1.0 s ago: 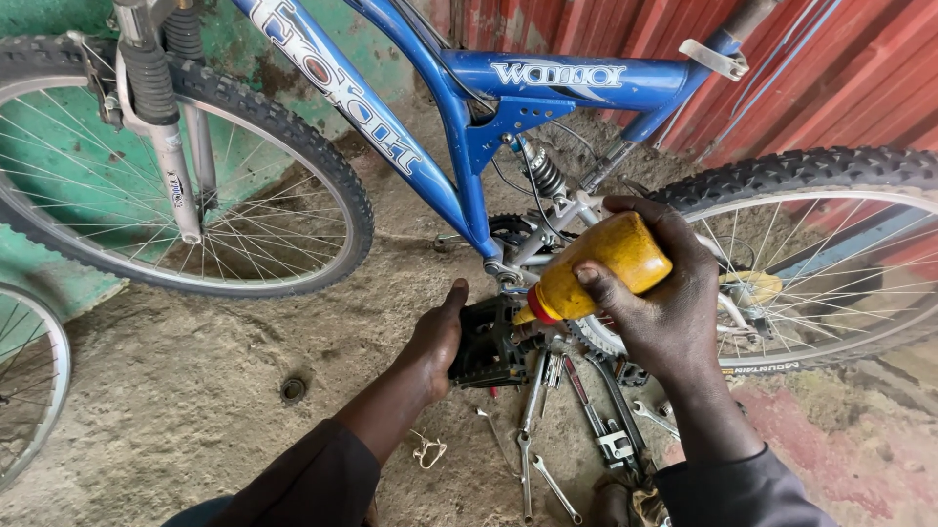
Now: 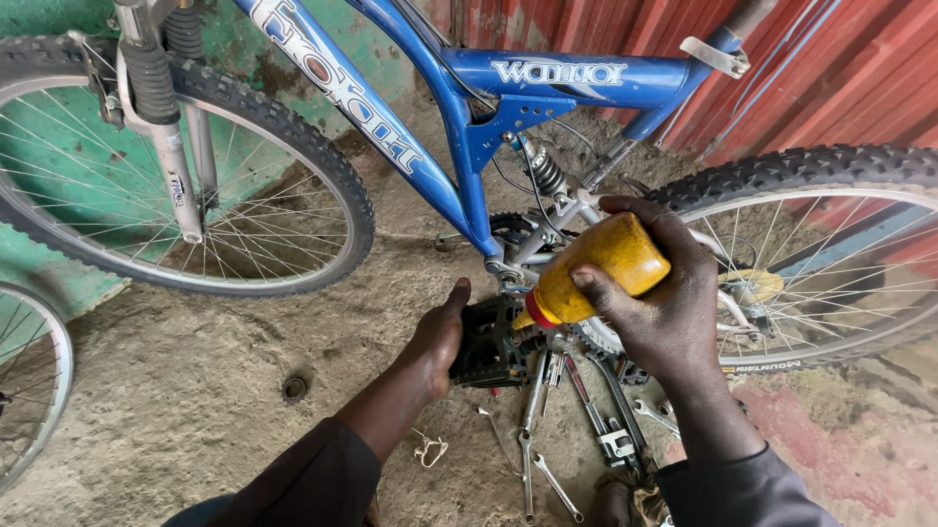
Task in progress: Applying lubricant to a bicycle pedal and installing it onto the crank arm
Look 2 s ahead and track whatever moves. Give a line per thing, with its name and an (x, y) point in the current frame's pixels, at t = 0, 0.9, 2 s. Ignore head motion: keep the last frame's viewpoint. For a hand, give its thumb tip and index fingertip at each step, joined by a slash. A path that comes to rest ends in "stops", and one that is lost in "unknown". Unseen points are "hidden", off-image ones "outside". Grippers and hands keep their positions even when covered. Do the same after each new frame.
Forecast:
yellow lubricant bottle: (599, 271) (621, 257) (616, 275)
left hand: (462, 277)/(478, 306) (468, 274)/(494, 309) (473, 270)/(502, 301)
right hand: (576, 266)/(601, 209) (623, 223)/(624, 198) (594, 266)/(615, 208)

